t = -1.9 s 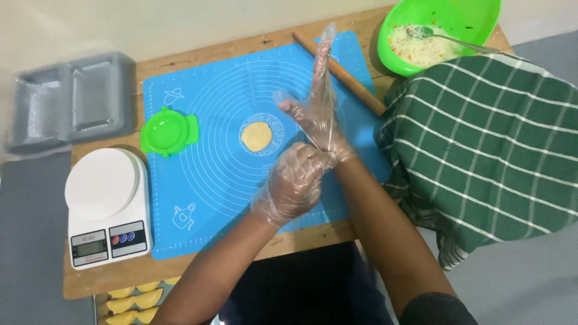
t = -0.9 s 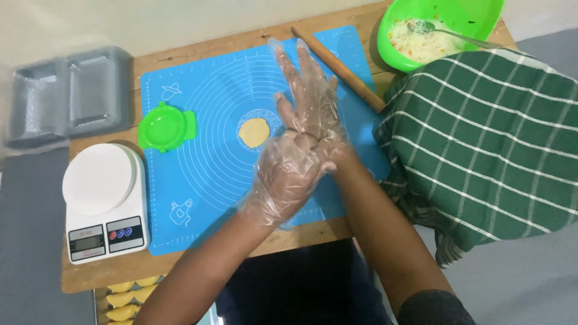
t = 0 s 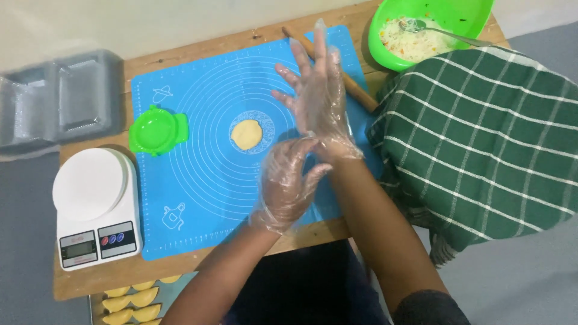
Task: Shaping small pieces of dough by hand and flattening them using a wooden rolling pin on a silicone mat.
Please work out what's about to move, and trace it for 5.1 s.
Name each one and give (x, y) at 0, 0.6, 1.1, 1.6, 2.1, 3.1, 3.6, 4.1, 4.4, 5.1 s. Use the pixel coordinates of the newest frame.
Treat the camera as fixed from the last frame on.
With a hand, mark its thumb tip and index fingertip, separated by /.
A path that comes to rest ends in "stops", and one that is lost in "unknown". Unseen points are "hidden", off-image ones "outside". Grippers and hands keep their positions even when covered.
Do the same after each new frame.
wooden rolling pin: (340, 76) (340, 76) (340, 76) (340, 76) (340, 76) (340, 76) (340, 76) (340, 76) (327, 65) (278, 72)
left hand: (330, 163)/(317, 141) (323, 149)/(325, 147) (321, 162)/(331, 155) (247, 92)/(214, 60) (159, 77)/(152, 49) (210, 72)/(181, 52) (103, 100)/(113, 57) (116, 88)/(142, 53) (236, 130)/(234, 112) (241, 133)/(226, 102)
right hand: (339, 51)/(320, 26) (344, 54)/(313, 41) (358, 57)/(322, 30) (301, 89)/(290, 90) (227, 157)/(233, 166) (224, 145)/(215, 153) (246, 159)/(249, 167) (220, 173)/(220, 171) (327, 77)/(331, 64) (303, 101)/(298, 84)

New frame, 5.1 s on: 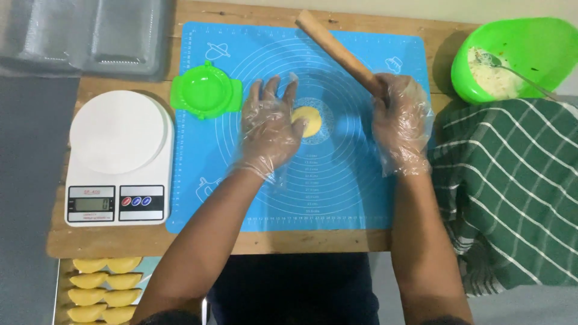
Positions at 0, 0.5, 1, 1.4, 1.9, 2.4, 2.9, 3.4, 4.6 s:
wooden rolling pin: (351, 64) (304, 116) (312, 116) (314, 125) (312, 137) (311, 114) (310, 114) (313, 127) (314, 122)
left hand: (306, 118)/(297, 80) (281, 93)/(272, 58) (298, 108)/(288, 79) (290, 129)/(286, 96) (279, 145)/(273, 126) (294, 95)/(282, 70) (294, 96)/(284, 68) (290, 132)/(286, 98) (299, 114)/(291, 89)
right hand: (378, 102)/(381, 84) (347, 124)/(337, 107) (342, 105)/(351, 82) (339, 139)/(359, 101) (348, 158)/(360, 132) (338, 101)/(339, 77) (336, 98)/(338, 76) (339, 136)/(340, 101) (340, 112)/(343, 86)

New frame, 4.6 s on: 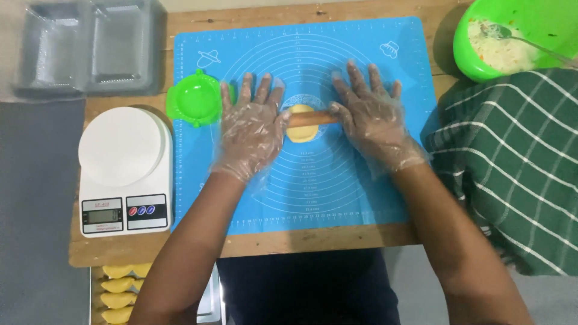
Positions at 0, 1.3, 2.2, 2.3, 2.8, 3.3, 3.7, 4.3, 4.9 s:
wooden rolling pin: (309, 118) (312, 142) (305, 105) (306, 106) (310, 119) (314, 137) (310, 134) (307, 114) (319, 137)
left hand: (288, 112)/(280, 87) (274, 150)/(274, 130) (281, 83)/(270, 53) (280, 85)/(271, 54) (289, 115)/(281, 82) (283, 148)/(282, 121) (272, 144)/(271, 125) (282, 123)/(272, 84) (280, 165)/(280, 135)
right hand: (332, 105)/(334, 78) (343, 152)/(335, 122) (325, 78)/(329, 53) (325, 78)/(329, 55) (333, 111)/(335, 76) (333, 154)/(339, 114) (345, 147)/(346, 113) (334, 115)/(334, 81) (348, 165)/(348, 131)

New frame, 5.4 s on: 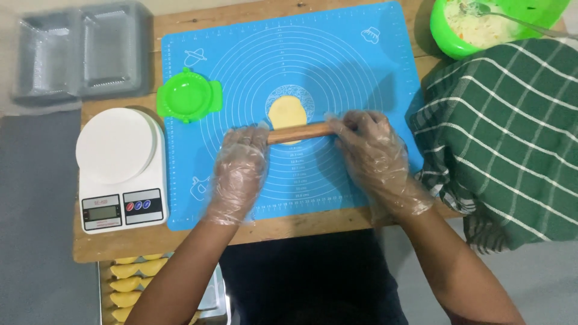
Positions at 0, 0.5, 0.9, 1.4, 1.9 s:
wooden rolling pin: (303, 132) (291, 111) (295, 108) (298, 133) (296, 139)
left hand: (266, 147)/(265, 134) (261, 120)/(258, 111) (265, 114)/(261, 95) (260, 148)/(269, 125) (265, 148)/(260, 131)
right hand: (339, 141)/(334, 129) (322, 116)/(318, 99) (314, 108)/(321, 76) (323, 156)/(330, 112) (332, 153)/(333, 126)

